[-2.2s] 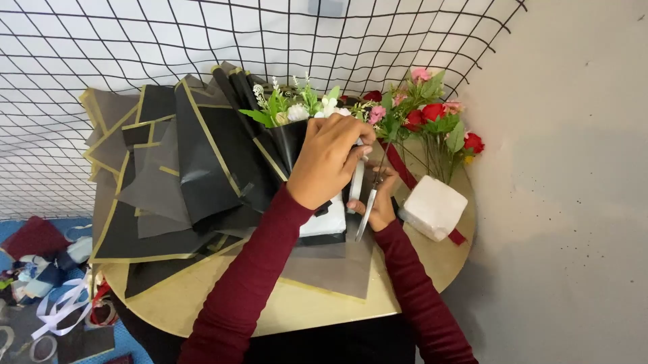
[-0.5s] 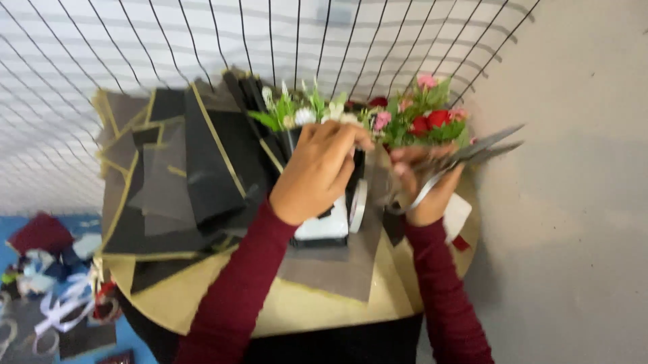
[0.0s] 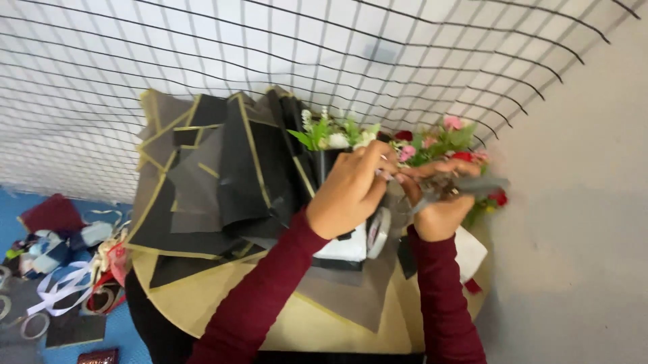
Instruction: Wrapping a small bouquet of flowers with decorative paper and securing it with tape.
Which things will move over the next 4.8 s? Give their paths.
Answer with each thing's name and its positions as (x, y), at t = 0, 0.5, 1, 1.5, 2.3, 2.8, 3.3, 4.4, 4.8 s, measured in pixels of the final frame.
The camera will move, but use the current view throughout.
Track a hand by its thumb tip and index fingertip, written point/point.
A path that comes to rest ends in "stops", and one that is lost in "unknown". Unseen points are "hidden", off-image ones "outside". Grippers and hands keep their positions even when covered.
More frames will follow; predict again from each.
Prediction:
metal scissors: (458, 186) (479, 171) (489, 165) (443, 211) (444, 195) (443, 194) (448, 209) (436, 207) (449, 211)
left hand: (381, 176)/(394, 162) (401, 179)/(408, 152) (397, 161)/(409, 166) (387, 155)/(405, 166) (396, 184)/(419, 164) (407, 188)/(425, 152) (392, 170)/(403, 136) (398, 199)/(410, 123) (392, 190)/(397, 118)
right hand: (390, 173)/(435, 169) (408, 160)/(452, 144) (426, 162)/(456, 152) (442, 247)/(433, 210) (445, 237)/(436, 198) (443, 234)/(438, 198) (443, 247)/(444, 209) (432, 238)/(439, 221) (438, 240)/(442, 213)

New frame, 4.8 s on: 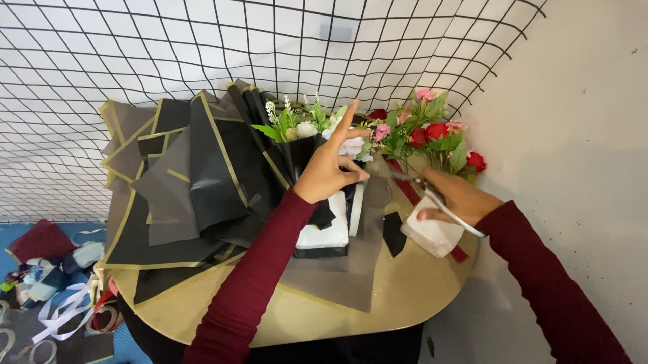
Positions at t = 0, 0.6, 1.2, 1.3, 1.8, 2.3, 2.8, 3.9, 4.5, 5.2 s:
metal scissors: (425, 186) (404, 206) (410, 176) (411, 176) (413, 177) (422, 175) (405, 193) (415, 210) (415, 221) (411, 212)
roll of clear tape: (356, 210) (357, 213) (358, 212) (358, 213) (356, 213) (355, 214) (357, 217) (360, 228) (363, 230) (363, 244)
left hand: (361, 174)/(354, 100) (355, 158)/(334, 91) (355, 150)/(344, 95) (353, 150)/(344, 96) (359, 153)/(329, 84) (366, 168)/(337, 90) (371, 159)/(344, 91) (385, 205)/(396, 135) (388, 209)/(392, 130) (273, 159)/(299, 105)
right hand: (417, 217)/(419, 189) (401, 236)/(410, 206) (410, 219)/(408, 187) (409, 217)/(406, 187) (408, 215)/(407, 187) (412, 212)/(408, 172) (400, 232)/(391, 188) (409, 249)/(409, 216) (408, 265)/(411, 219) (422, 226)/(420, 199)

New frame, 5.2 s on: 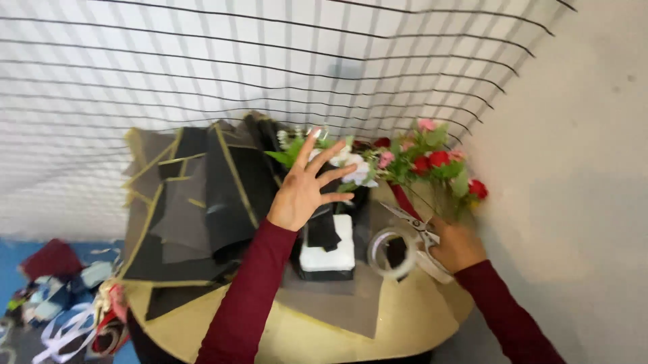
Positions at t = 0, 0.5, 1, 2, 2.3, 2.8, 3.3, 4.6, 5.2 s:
metal scissors: (421, 231) (387, 216) (369, 223) stops
left hand: (294, 174)/(319, 128) (239, 189)/(257, 151) (305, 212)/(340, 192) (285, 202)/(318, 193) (301, 205)/(324, 196) (306, 208)/(327, 207) (285, 201)/(299, 177) (291, 202)/(308, 182) (291, 203)/(310, 183)
right hand: (433, 249)/(432, 223) (395, 228)/(406, 217) (380, 194)/(380, 190) (361, 211)/(361, 208) (362, 215)/(364, 208) (349, 225)/(353, 211) (343, 233)/(348, 223) (340, 239)/(350, 231) (338, 238)/(361, 228)

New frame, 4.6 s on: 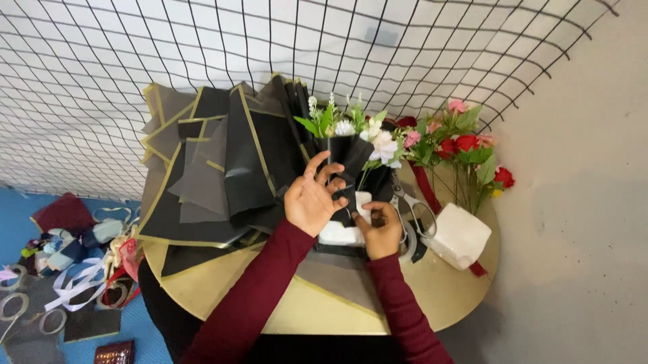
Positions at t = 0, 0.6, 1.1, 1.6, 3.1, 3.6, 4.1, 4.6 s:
strip of clear tape: (348, 211) (349, 209) (348, 211) (345, 210) (323, 210) (325, 215) hidden hidden
left hand: (310, 173)/(327, 154) (310, 175)/(329, 156) (309, 174)/(329, 156) (306, 170)/(324, 152) (314, 228)/(320, 212) (316, 239)/(327, 224) (320, 248)/(327, 235) (319, 252)/(327, 234)
right hand: (354, 216)/(365, 209) (352, 215)/(376, 206) (356, 215)/(360, 216) (352, 219)/(369, 199) (329, 217)/(326, 207) (329, 217)/(323, 209) (328, 213)/(323, 206) (329, 211)/(331, 195)

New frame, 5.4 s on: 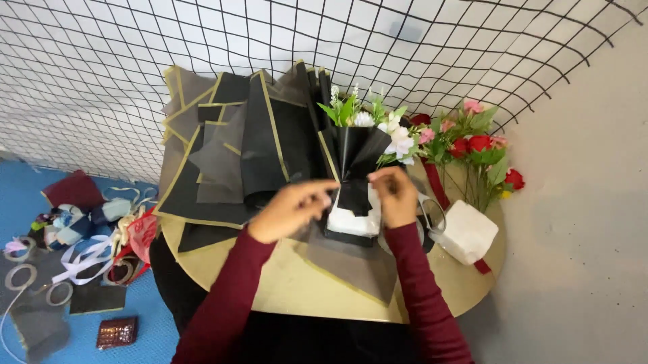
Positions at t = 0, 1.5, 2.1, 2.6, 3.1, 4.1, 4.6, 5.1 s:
strip of clear tape: hidden (338, 197) (321, 202) (302, 203) stops
strip of clear tape: hidden hidden hidden hidden (382, 168) (303, 208) (303, 199) (297, 205)
left hand: (324, 204)/(336, 185) (350, 148)/(341, 123) (371, 184)/(395, 134) (380, 149)/(384, 145) (353, 145)/(371, 140) (361, 150)/(387, 163) (360, 150)/(381, 163) (343, 139)/(377, 148)
right hand: (372, 176)/(373, 173) (341, 205)/(345, 192) (335, 200)/(328, 196) (399, 153)/(427, 111) (380, 169)/(382, 164) (311, 219)/(304, 213) (309, 213)/(287, 187) (393, 158)/(392, 153)

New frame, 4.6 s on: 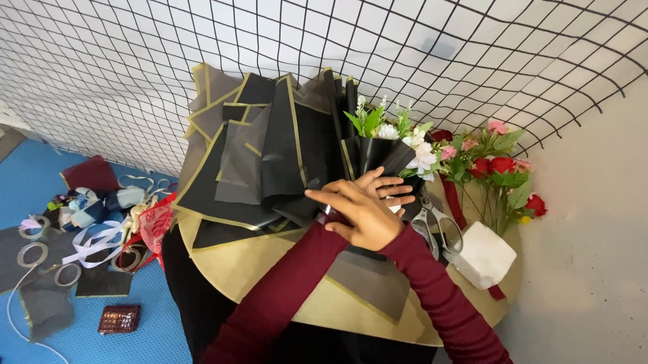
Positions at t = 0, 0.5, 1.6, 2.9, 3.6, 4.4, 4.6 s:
left hand: (380, 163)/(400, 177) (365, 150)/(398, 162) (354, 155)/(385, 148) (353, 151)/(375, 152) stops
right hand: (326, 223)/(307, 194) (415, 174)/(415, 169) (324, 246)/(326, 243) (335, 237)/(319, 226) (322, 238)/(322, 235) (323, 234)/(333, 217) (323, 232)/(331, 215)

